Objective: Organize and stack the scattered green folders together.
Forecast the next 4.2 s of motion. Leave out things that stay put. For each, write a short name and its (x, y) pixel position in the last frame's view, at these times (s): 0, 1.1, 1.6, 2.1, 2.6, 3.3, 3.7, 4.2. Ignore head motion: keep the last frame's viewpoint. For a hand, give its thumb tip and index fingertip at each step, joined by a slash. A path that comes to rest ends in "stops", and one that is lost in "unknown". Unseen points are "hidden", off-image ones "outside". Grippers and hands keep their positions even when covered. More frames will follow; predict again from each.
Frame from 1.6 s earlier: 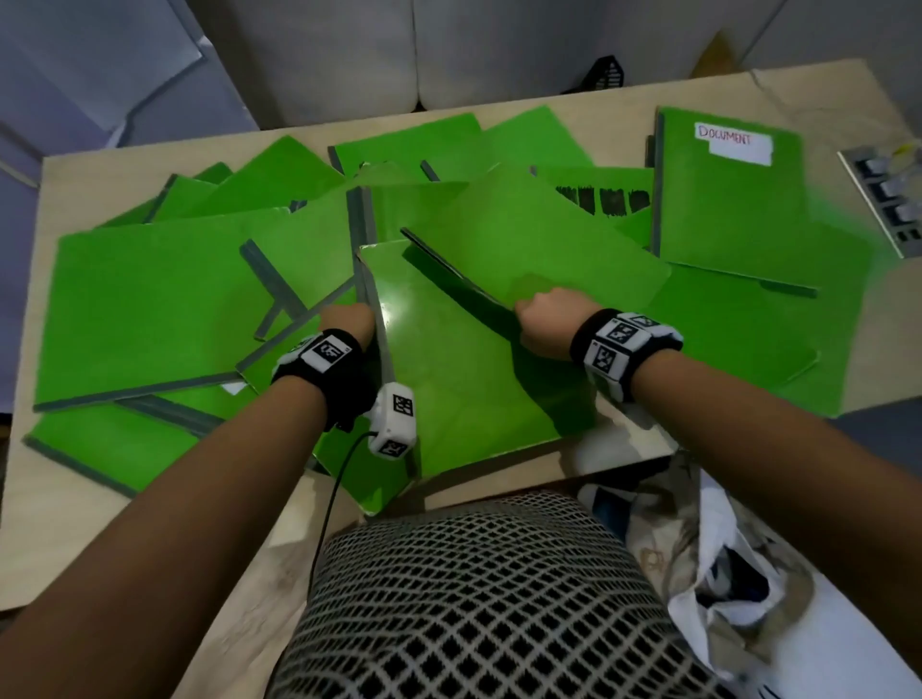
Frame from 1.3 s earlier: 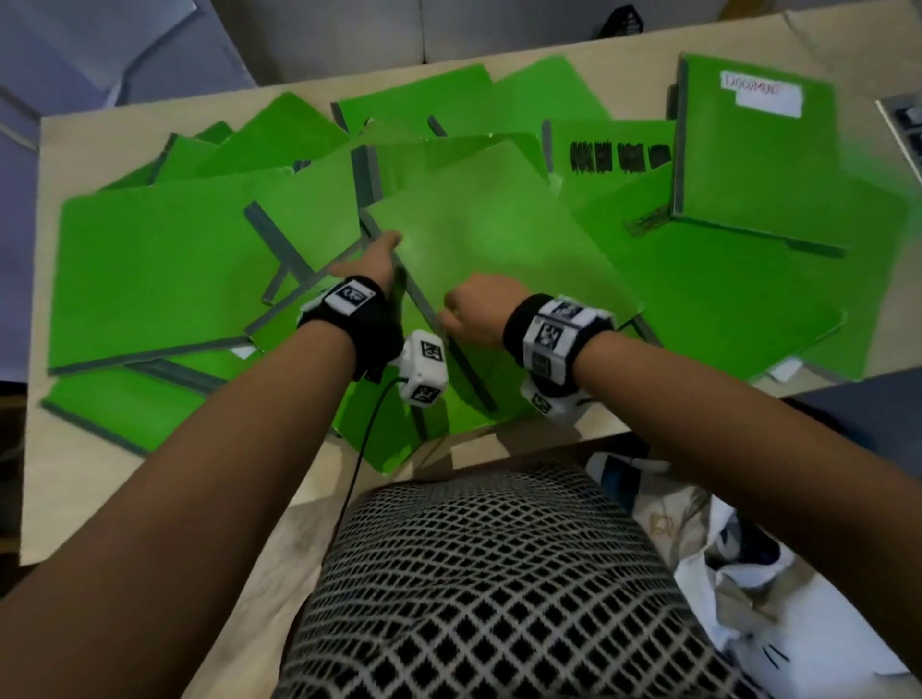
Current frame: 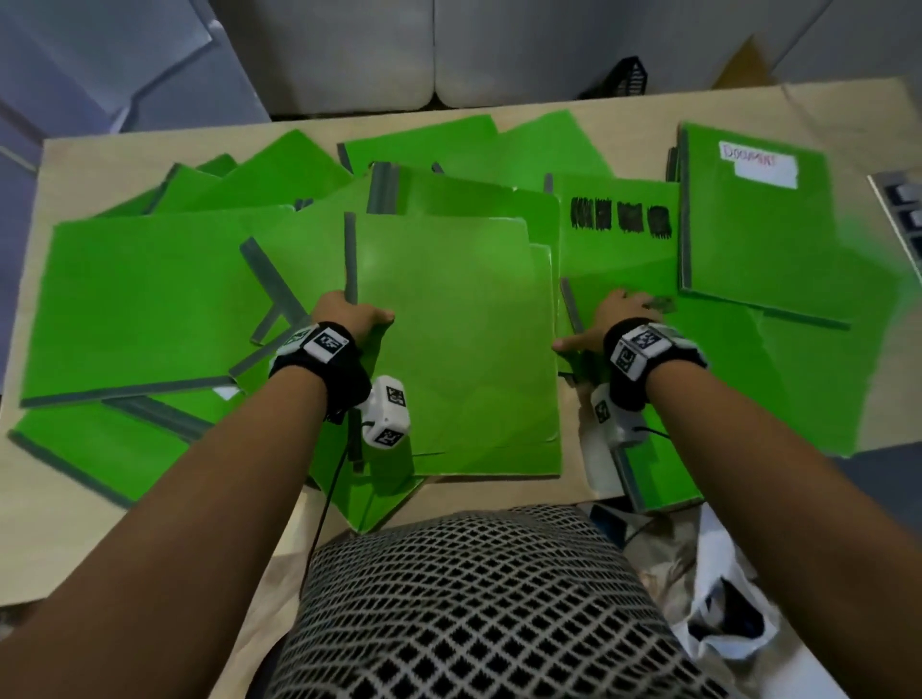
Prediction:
green folder labelled DOCUMENT: (761, 223) (761, 223) (720, 228) (581, 291) (555, 288) (490, 287) (486, 289) (458, 275)
green folder with four black marks: (617, 245) (617, 245) (617, 245) (617, 245) (617, 245) (617, 245) (689, 284) (746, 312)
green folder with faint scribble: (684, 389) (582, 346) (582, 346) (582, 346) (537, 422) (502, 424) (501, 427) (493, 406)
olive green folder with grey spine: (449, 334) (442, 332) (447, 335) (446, 340) (429, 328) hidden hidden hidden
glossy green folder with grey spine: (483, 461) (462, 457) (473, 458) (471, 461) (503, 462) (511, 469) (517, 471) (509, 446)
left hand: (394, 309)/(359, 311) (404, 305)/(362, 296) (411, 308)/(361, 295) (413, 314)/(370, 302) (410, 320)/(368, 307) (437, 308)/(382, 300) (432, 312)/(378, 299) (410, 300)/(354, 292)
right hand: (555, 343)/(631, 292) (664, 274)/(734, 256) (648, 291)/(656, 300) (616, 287)/(662, 260) (610, 315)/(664, 298) (598, 291)/(651, 267) (672, 322)/(743, 305) (758, 385)/(732, 338)

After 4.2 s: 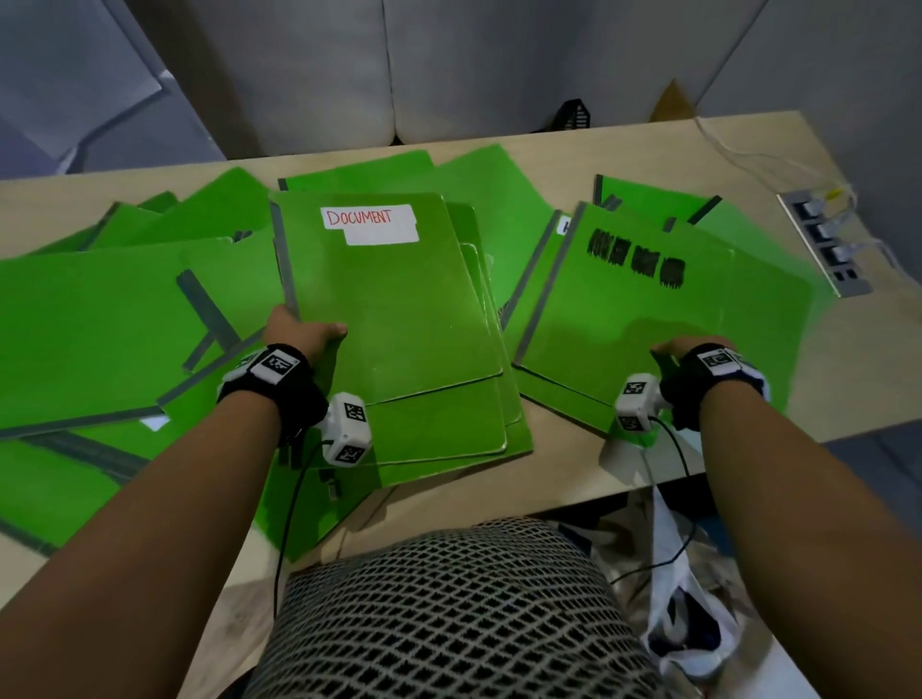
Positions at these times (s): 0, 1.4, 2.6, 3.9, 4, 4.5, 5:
green folder labelled DOCUMENT: (386, 295) (423, 210) (423, 209) hidden hidden hidden hidden
green folder with four black marks: (627, 310) (437, 305) (431, 310) (372, 268) hidden hidden hidden
plain green folder with grey spine: (771, 310) (771, 310) (631, 283) (490, 277) (481, 275) (442, 295) (462, 279)
left hand: (344, 322)/(291, 318) (380, 323)/(321, 324) (365, 327)/(328, 326) (378, 292)/(329, 317) (390, 307)/(336, 326) (372, 333)/(325, 330) (382, 319)/(338, 319)
right hand: (682, 387)/(659, 345) (484, 334)/(520, 314) (640, 359)/(690, 326) (549, 315)/(572, 294) (524, 333)/(539, 312) (571, 291)/(621, 265) (614, 323)/(613, 306)

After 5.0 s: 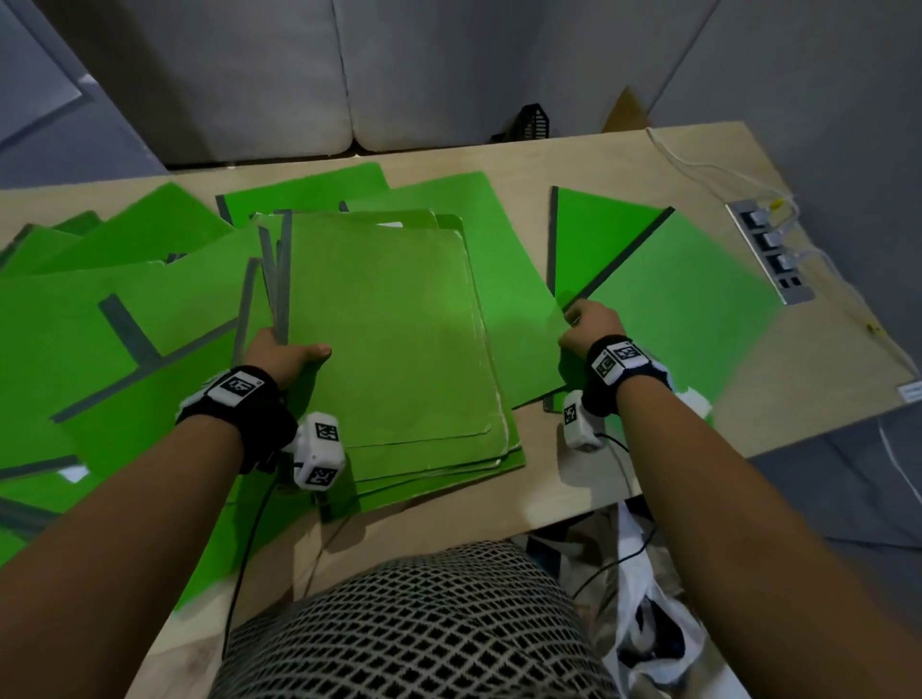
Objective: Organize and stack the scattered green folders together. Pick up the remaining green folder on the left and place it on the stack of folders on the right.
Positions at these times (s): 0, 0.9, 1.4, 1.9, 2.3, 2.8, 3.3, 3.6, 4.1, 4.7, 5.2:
plain green folder with grey spine: (385, 334) (404, 328) (403, 327) (401, 324) (397, 331) (379, 292) (286, 281) (294, 284) (376, 327) (332, 309) (378, 292)
pale green folder with dark spine: (689, 306) (673, 321) (656, 312) (647, 291) (636, 283) (649, 100) (538, 173) (481, 285) hidden hidden hidden
bright green folder with dark spine: (596, 233) (596, 233) (586, 239) (551, 220) (540, 212) (571, 181) (412, 99) hidden hidden hidden hidden
left hand: (330, 345)/(284, 345) (348, 342)/(299, 346) (346, 344)/(298, 351) (339, 336)/(301, 345) (335, 339)/(294, 347) (320, 294)/(277, 276) (214, 323)/(198, 303) (222, 318)/(199, 309) (328, 328)/(282, 336) (291, 334)/(250, 351) (254, 347)/(228, 363)
right hand: (571, 338)/(570, 320) (623, 380)/(717, 376) (668, 420)/(672, 385) (649, 337)/(667, 345) (642, 332)/(644, 340) (751, 150)/(737, 153) (567, 255)/(589, 231) (483, 350)/(514, 328) (455, 317)/(476, 334) (417, 292)/(456, 309) (454, 279)/(483, 323)

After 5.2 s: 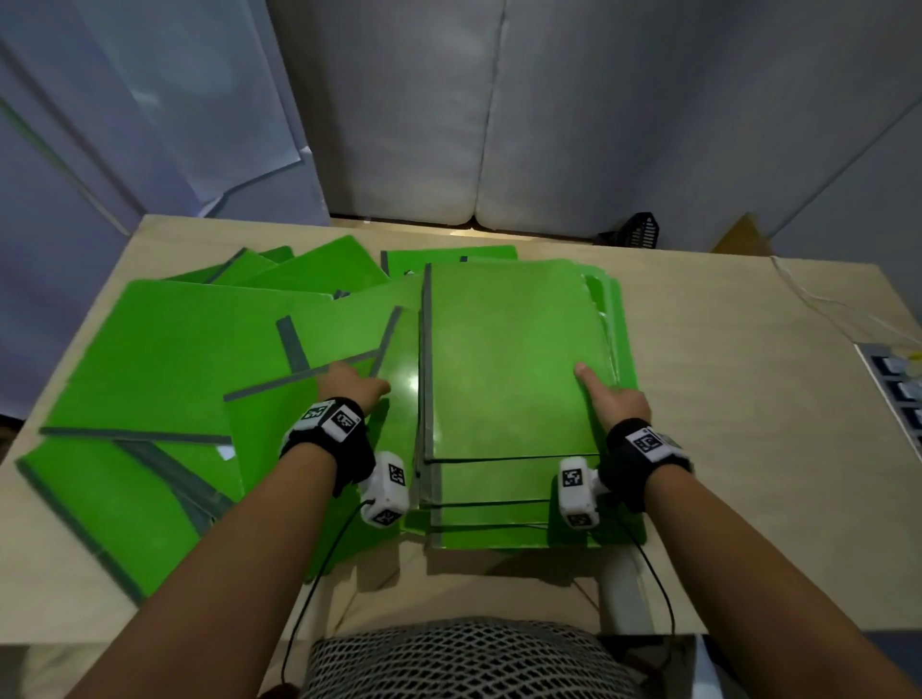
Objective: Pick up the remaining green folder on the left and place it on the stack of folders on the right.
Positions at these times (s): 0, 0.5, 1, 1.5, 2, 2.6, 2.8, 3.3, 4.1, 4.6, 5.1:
plain green folder with grey spine: (511, 360) (523, 360) (552, 366) (546, 372) (540, 373) (562, 393) (602, 401) hidden hidden hidden hidden
plain green folder with grey spine: (403, 396) (403, 396) (398, 442) (383, 459) (378, 441) (425, 263) (475, 303) (526, 436) (515, 407) stops
plain green folder with grey spine: (281, 440) (281, 440) (301, 495) (311, 573) (308, 560) (339, 388) (503, 466) hidden hidden hidden hidden
light green folder with grey spine: (343, 324) (343, 324) (343, 324) (343, 324) (343, 324) (343, 324) (343, 324) (343, 324) (332, 353) (327, 358) (303, 346)
left hand: (393, 382)/(366, 391) (430, 408)/(369, 392) (371, 394)/(354, 375) (356, 423)/(322, 373) (366, 390)/(333, 352) (380, 179)/(351, 150) (420, 283)/(395, 266) (465, 417)/(436, 388) (300, 401)/(235, 393) (286, 381)/(253, 385) (247, 365)/(214, 358)
right hand: (578, 364)/(596, 410) (592, 363)/(619, 401) (621, 366)/(650, 405) (612, 376)/(642, 414) (598, 391)/(639, 414) (610, 412)/(640, 437) (615, 426)/(629, 444) (599, 388)/(630, 425) (573, 366)/(618, 399) (567, 370)/(617, 405) (573, 375)/(611, 411)

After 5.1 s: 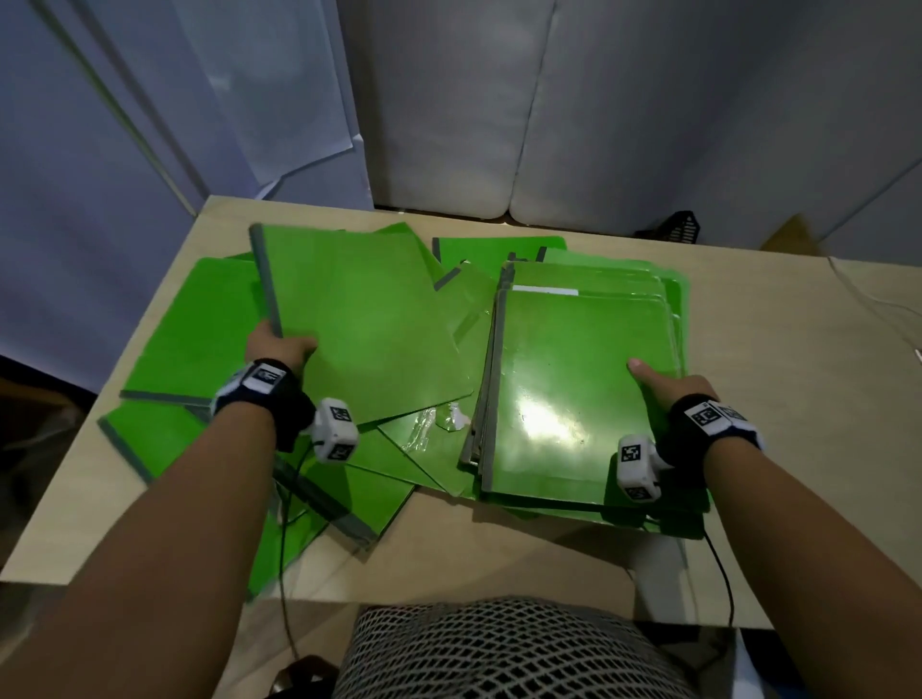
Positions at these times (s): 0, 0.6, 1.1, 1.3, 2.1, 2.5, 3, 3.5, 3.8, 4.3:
plain green folder with grey spine: (579, 396) (626, 419) (627, 411) (631, 414) (562, 458) hidden hidden hidden hidden hidden
light green folder with grey spine: (363, 324) (507, 387) (532, 395) (541, 396) (717, 213) (612, 400) (597, 409) (582, 407) (569, 409) (571, 397)
plain green folder with grey spine: (199, 329) (199, 329) (199, 329) (199, 329) (199, 329) (199, 329) (199, 329) (271, 331) (266, 333) (336, 275)
left hand: (312, 340)/(280, 332) (428, 341)/(403, 325) (448, 349)/(405, 313) (444, 346)/(415, 308) (554, 177)/(545, 149) (477, 385)/(460, 370) (358, 371)/(311, 378) (304, 359)/(270, 371) (335, 370)/(304, 385) (295, 305)/(269, 300)
right hand: (628, 364)/(662, 403) (640, 360)/(675, 400) (631, 380)/(676, 415) (632, 380)/(676, 415) (639, 397)/(647, 409) (684, 372)/(650, 418) (610, 395)/(646, 427) (612, 393)/(647, 428) (615, 393)/(657, 420) (643, 370)/(674, 412)

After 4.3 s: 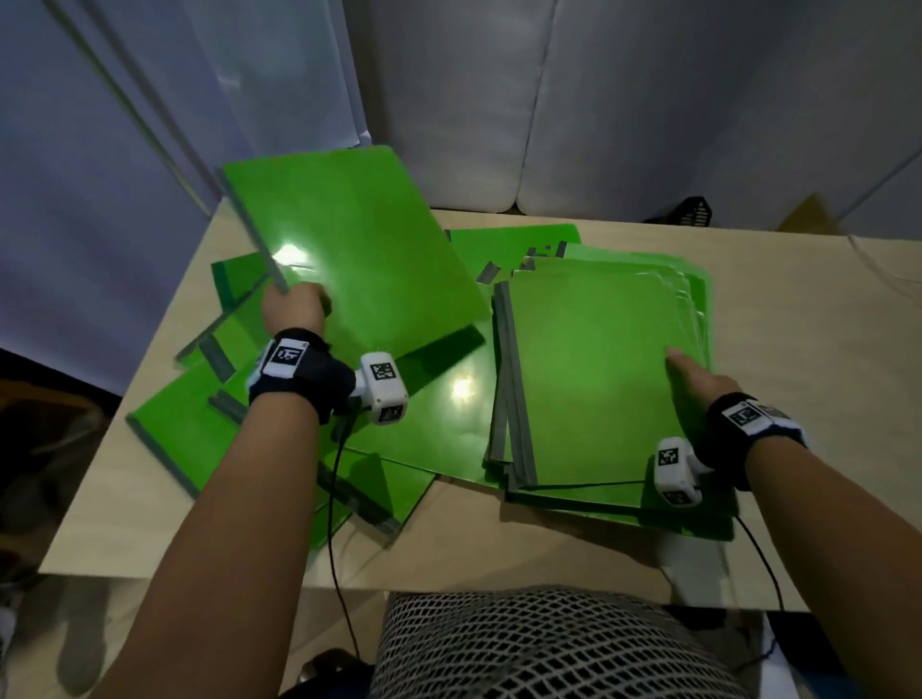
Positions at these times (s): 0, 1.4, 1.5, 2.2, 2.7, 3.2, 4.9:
light green folder with grey spine: (594, 378) (597, 386) (623, 393) hidden hidden hidden hidden
plain green folder with grey spine: (360, 259) (510, 163) (529, 234) (616, 402) stops
shiny green folder with grey spine: (439, 411) (568, 169) (625, 213) hidden hidden hidden hidden
green folder with torn white label: hidden (402, 421) (402, 421) (402, 421) (361, 386) (376, 380) (448, 214)
plain green folder with grey spine: (419, 251) (419, 251) (419, 251) (419, 251) (419, 251) (419, 251) (517, 262)
left hand: (313, 299)/(287, 295) (443, 144)/(414, 113) (477, 199)/(433, 181) (542, 354)/(507, 353) (330, 406)/(261, 431) (329, 398)/(297, 413) (390, 256)/(393, 257)
right hand: (662, 355)/(694, 396) (667, 386)/(670, 415) (668, 396)/(669, 411) (642, 383)/(672, 410) (630, 388)/(667, 422) (630, 387)/(668, 416) (633, 384)/(655, 428)

